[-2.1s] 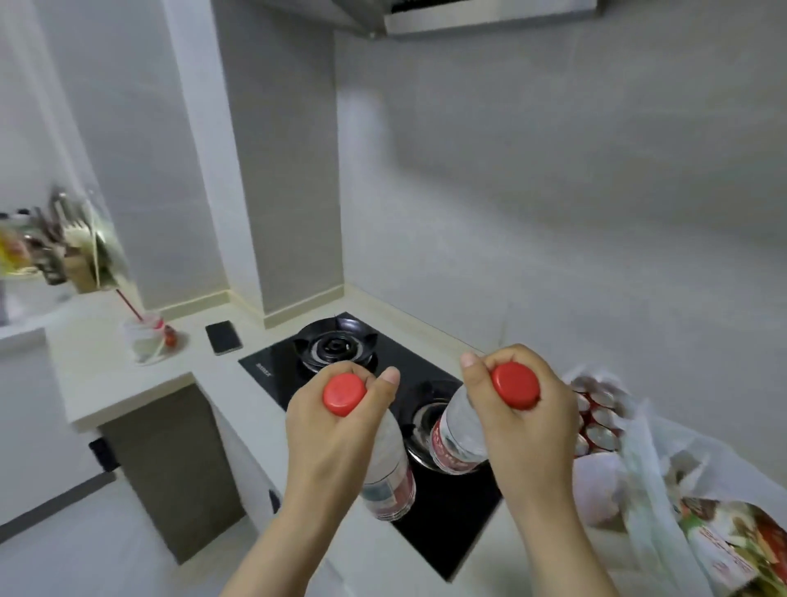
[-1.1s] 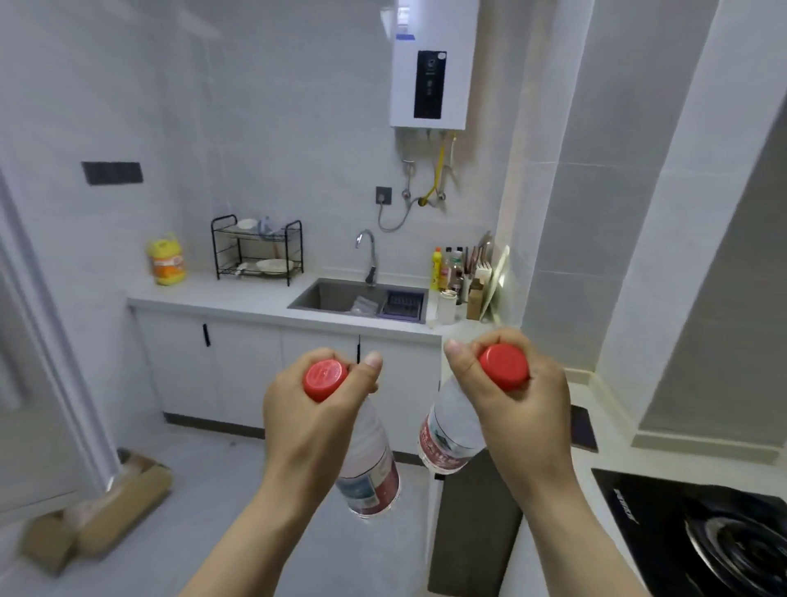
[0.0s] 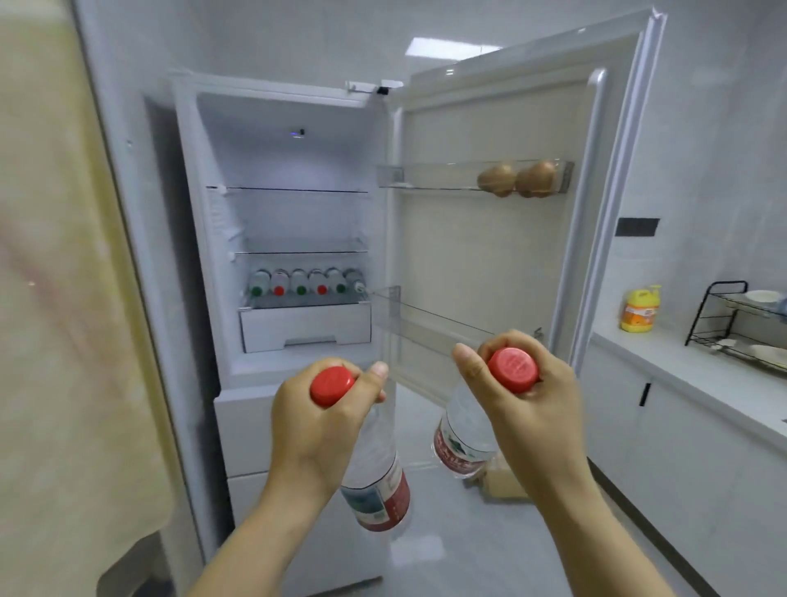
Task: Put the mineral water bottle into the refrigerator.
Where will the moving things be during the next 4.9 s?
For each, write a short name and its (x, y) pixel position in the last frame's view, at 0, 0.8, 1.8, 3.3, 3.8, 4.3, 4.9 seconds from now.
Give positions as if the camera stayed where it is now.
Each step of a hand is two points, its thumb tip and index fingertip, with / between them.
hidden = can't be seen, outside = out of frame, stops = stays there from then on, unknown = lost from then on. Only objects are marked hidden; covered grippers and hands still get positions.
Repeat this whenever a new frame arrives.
red-capped water bottle: (475, 426) (323, 349) (312, 284) (321, 272) (331, 263) (334, 259) (344, 271)
red-capped water bottle: (370, 464) (242, 364) (263, 286) (289, 265) stops
left hand: (380, 360)/(380, 398) (254, 298)/(248, 324) (269, 250)/(267, 264) (298, 243)/(292, 252) stops
right hand: (455, 351)/(474, 372) (302, 297)/(322, 312) (301, 250)/(311, 261) (317, 248)/(323, 258) (335, 243)/(335, 248) (340, 246)/(339, 250) (341, 278)/(354, 273)

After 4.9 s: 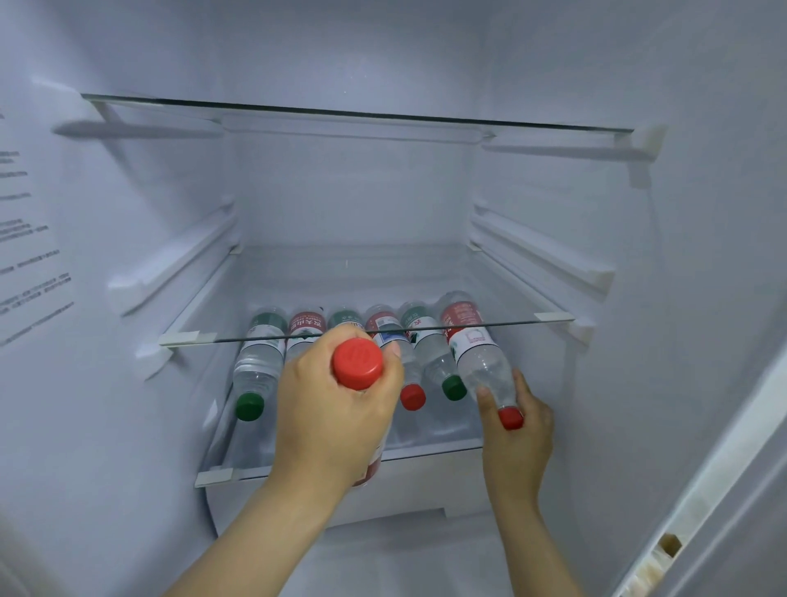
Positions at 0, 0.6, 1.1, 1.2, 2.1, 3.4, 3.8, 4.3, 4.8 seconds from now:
red-capped water bottle: (476, 352) (455, 316) (451, 310) stops
red-capped water bottle: (365, 421) (363, 421) (365, 428) (364, 432) (389, 364) (419, 321) (415, 313) stops
left hand: (397, 340)/(377, 369) (401, 342)/(380, 369) (403, 348)/(377, 372) (405, 356)/(370, 387) (422, 381)/(394, 329) (409, 356)/(425, 322) (402, 362)/(413, 320) (390, 376)/(388, 344) (491, 393)/(498, 340)
right hand: (483, 386)/(511, 365) (477, 355)/(486, 340) (473, 385)/(478, 368) (474, 403)/(473, 388) (453, 424)/(449, 409) (472, 376)/(468, 366) (433, 367)/(429, 354) (450, 361)/(447, 348) (568, 407)/(572, 367)

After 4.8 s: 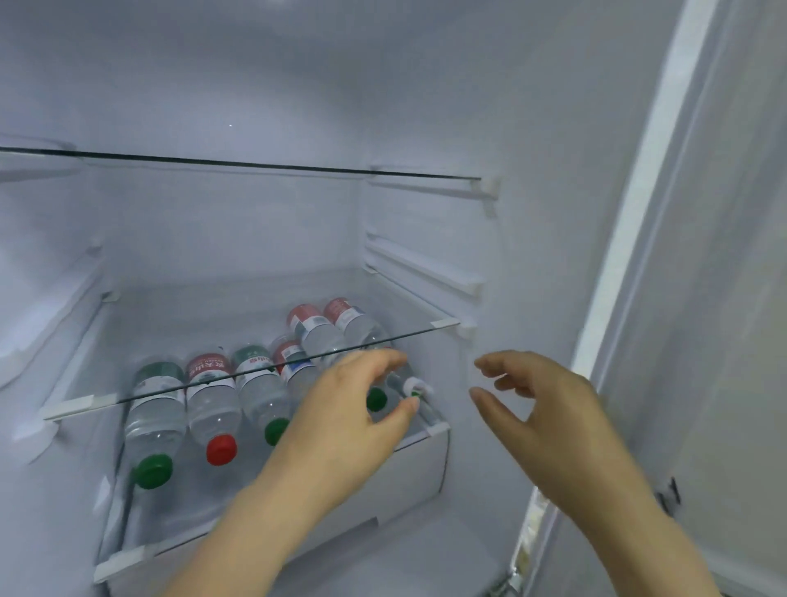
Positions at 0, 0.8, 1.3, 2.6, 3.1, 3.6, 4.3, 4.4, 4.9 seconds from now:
left hand: (416, 392)/(414, 348) outside unknown
right hand: (473, 390)/(470, 359) outside unknown

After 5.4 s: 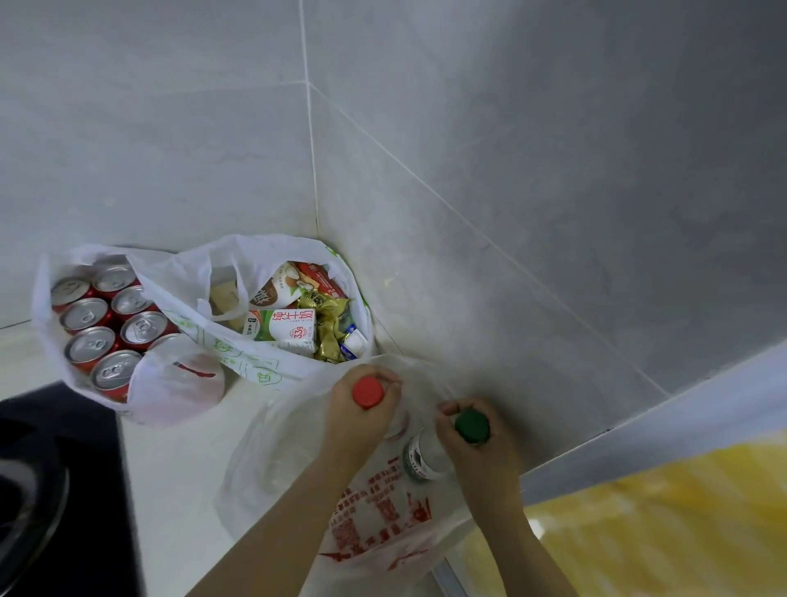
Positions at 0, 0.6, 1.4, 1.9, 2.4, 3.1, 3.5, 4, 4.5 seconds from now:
red-capped water bottle: (384, 416) (322, 469) outside hidden hidden hidden hidden hidden hidden
green-capped water bottle: (437, 449) (420, 436) outside hidden hidden hidden hidden hidden hidden
left hand: (395, 386)/(400, 381) (329, 403)/(335, 416) unknown
right hand: (434, 421)/(439, 415) (412, 383)/(429, 413) unknown

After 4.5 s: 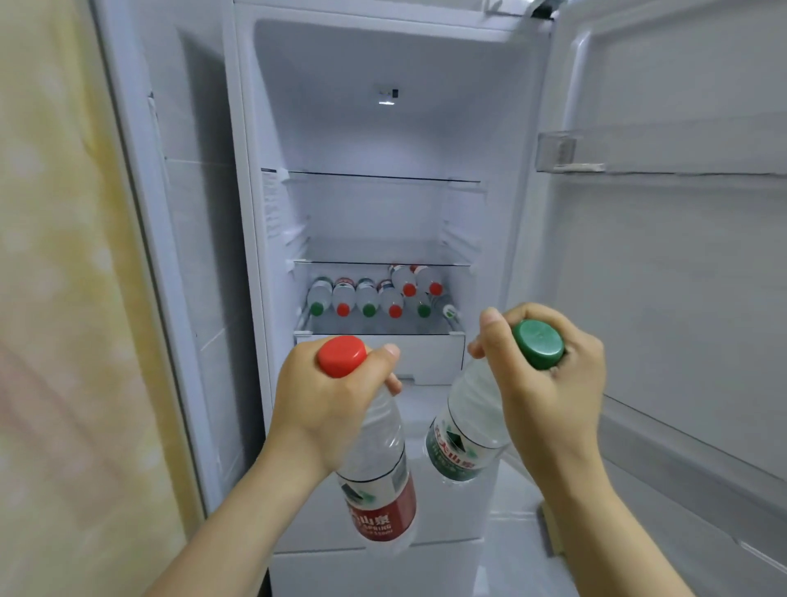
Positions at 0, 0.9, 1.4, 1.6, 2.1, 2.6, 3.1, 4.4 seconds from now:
red-capped water bottle: (373, 462) (307, 319) (335, 284) stops
green-capped water bottle: (477, 412) (358, 311) (384, 289) (392, 290) (390, 288) (386, 277) (375, 267) (376, 273)
left hand: (389, 345)/(395, 384) (322, 267)/(322, 289) (341, 243)/(343, 260) (344, 247)/(347, 261) (351, 250)/(345, 268) stops
right hand: (491, 312)/(489, 355) (371, 263)/(377, 290) (391, 248)/(393, 269) (395, 253)/(398, 273) (395, 256)/(398, 274) (398, 250)/(398, 267) (382, 253)/(380, 265) (373, 300)/(383, 278)

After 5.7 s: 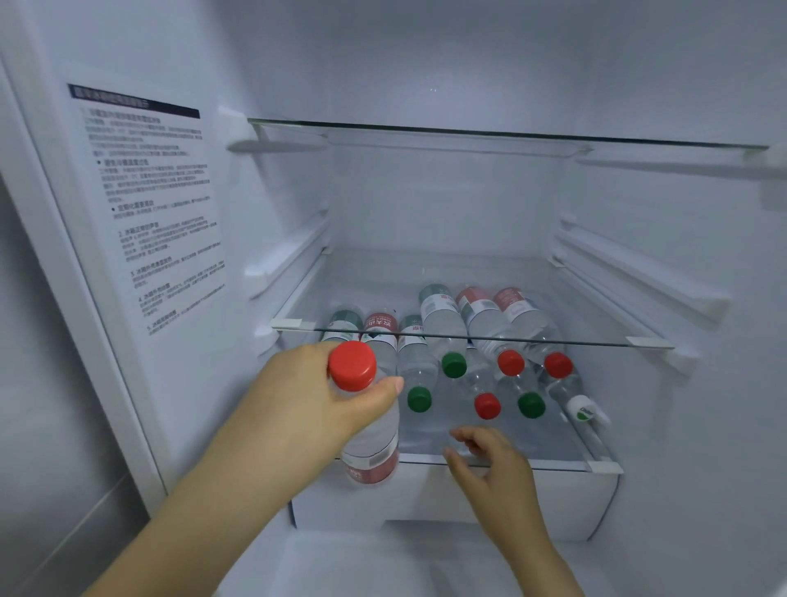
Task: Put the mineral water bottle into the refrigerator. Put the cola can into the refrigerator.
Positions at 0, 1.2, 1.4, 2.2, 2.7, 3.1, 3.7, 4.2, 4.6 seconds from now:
red-capped water bottle: (366, 422) (397, 346) (399, 335) (400, 318) (400, 321) (400, 321) (400, 321) hidden hidden
left hand: (402, 371)/(365, 390) (396, 401)/(405, 344) (417, 391)/(412, 326) (391, 364)/(393, 332) (409, 423)/(404, 383) (460, 434)/(464, 387) outside unknown
right hand: (445, 452)/(449, 436) (451, 451)/(451, 438) (451, 450)/(451, 438) (450, 448)/(451, 435) (450, 447)/(452, 428) (519, 454)/(520, 408) outside unknown

